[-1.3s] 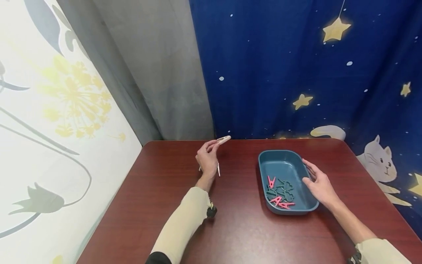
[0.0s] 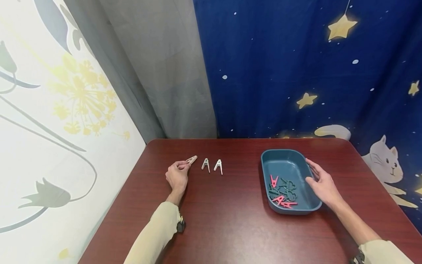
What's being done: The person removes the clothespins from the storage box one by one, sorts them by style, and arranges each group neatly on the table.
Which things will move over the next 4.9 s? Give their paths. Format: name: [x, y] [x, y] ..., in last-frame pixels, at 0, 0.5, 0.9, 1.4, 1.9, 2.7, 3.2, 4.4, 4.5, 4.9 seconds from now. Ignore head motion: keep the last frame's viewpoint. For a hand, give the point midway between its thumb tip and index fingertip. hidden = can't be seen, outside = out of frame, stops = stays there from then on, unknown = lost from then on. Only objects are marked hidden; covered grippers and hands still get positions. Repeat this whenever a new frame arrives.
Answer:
left hand: [185, 163] [187, 167] [191, 169] [192, 170] [181, 159] [189, 143] [201, 136] [266, 146] [270, 149] [277, 154]

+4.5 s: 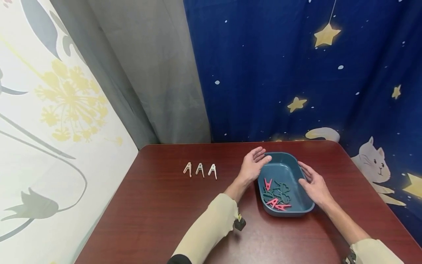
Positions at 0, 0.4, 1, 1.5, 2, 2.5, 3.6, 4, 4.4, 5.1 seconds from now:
dark green ring clip: [281, 187] [281, 187] [281, 187] [281, 187] [281, 187] [286, 188] [290, 187] [289, 182] [288, 178] [287, 172]
left hand: [263, 152] [270, 157] [275, 164] [279, 174] [281, 180] [282, 184] [290, 188] [289, 184] [288, 177] [291, 173]

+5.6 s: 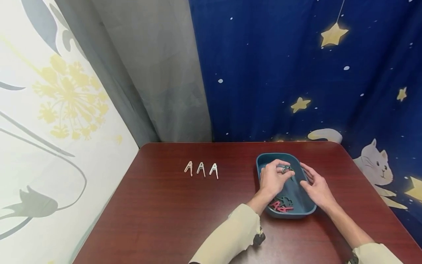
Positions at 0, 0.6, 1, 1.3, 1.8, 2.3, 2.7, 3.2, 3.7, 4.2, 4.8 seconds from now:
dark green ring clip: [286, 169] [271, 159] [262, 154] [253, 153] [237, 153] [225, 157] [218, 163] [214, 175] [215, 185] stops
left hand: [289, 169] [269, 154] [258, 150] [249, 150] [232, 151] [218, 156] [211, 163] [206, 174] [206, 182] [206, 184] [206, 187]

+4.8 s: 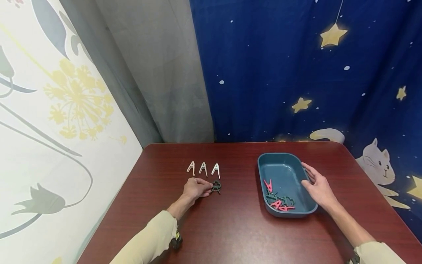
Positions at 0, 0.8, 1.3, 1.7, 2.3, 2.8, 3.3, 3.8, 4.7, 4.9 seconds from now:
left hand: [208, 187] [207, 187] [204, 170] [215, 159] [239, 149] [263, 155] [279, 167] [289, 179] [289, 197] [289, 198]

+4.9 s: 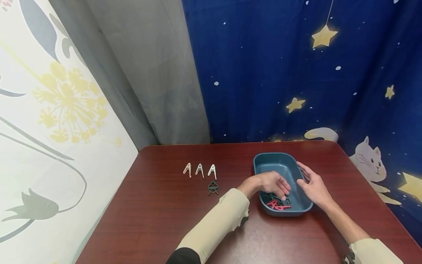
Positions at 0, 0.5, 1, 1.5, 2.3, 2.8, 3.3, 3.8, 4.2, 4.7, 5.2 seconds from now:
dark green ring clip: [286, 202] [286, 202] [288, 201] [289, 201] [294, 196] [296, 194] [296, 186] [297, 183] [295, 179] [279, 170] [253, 162]
left hand: [285, 197] [286, 202] [286, 203] [289, 203] [294, 198] [295, 193] [294, 185] [293, 183] [291, 179] [273, 167] [247, 161]

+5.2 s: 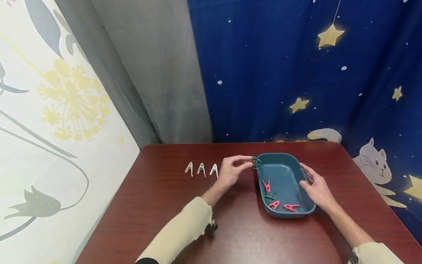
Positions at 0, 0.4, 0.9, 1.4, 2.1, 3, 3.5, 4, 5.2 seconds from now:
dark green ring clip: [256, 163] [240, 161] [223, 163] [209, 169] [201, 183] [200, 188] [199, 188] [199, 188] hidden
left hand: [250, 161] [234, 162] [216, 162] [201, 167] [193, 181] [191, 186] [190, 186] [186, 179] [247, 153]

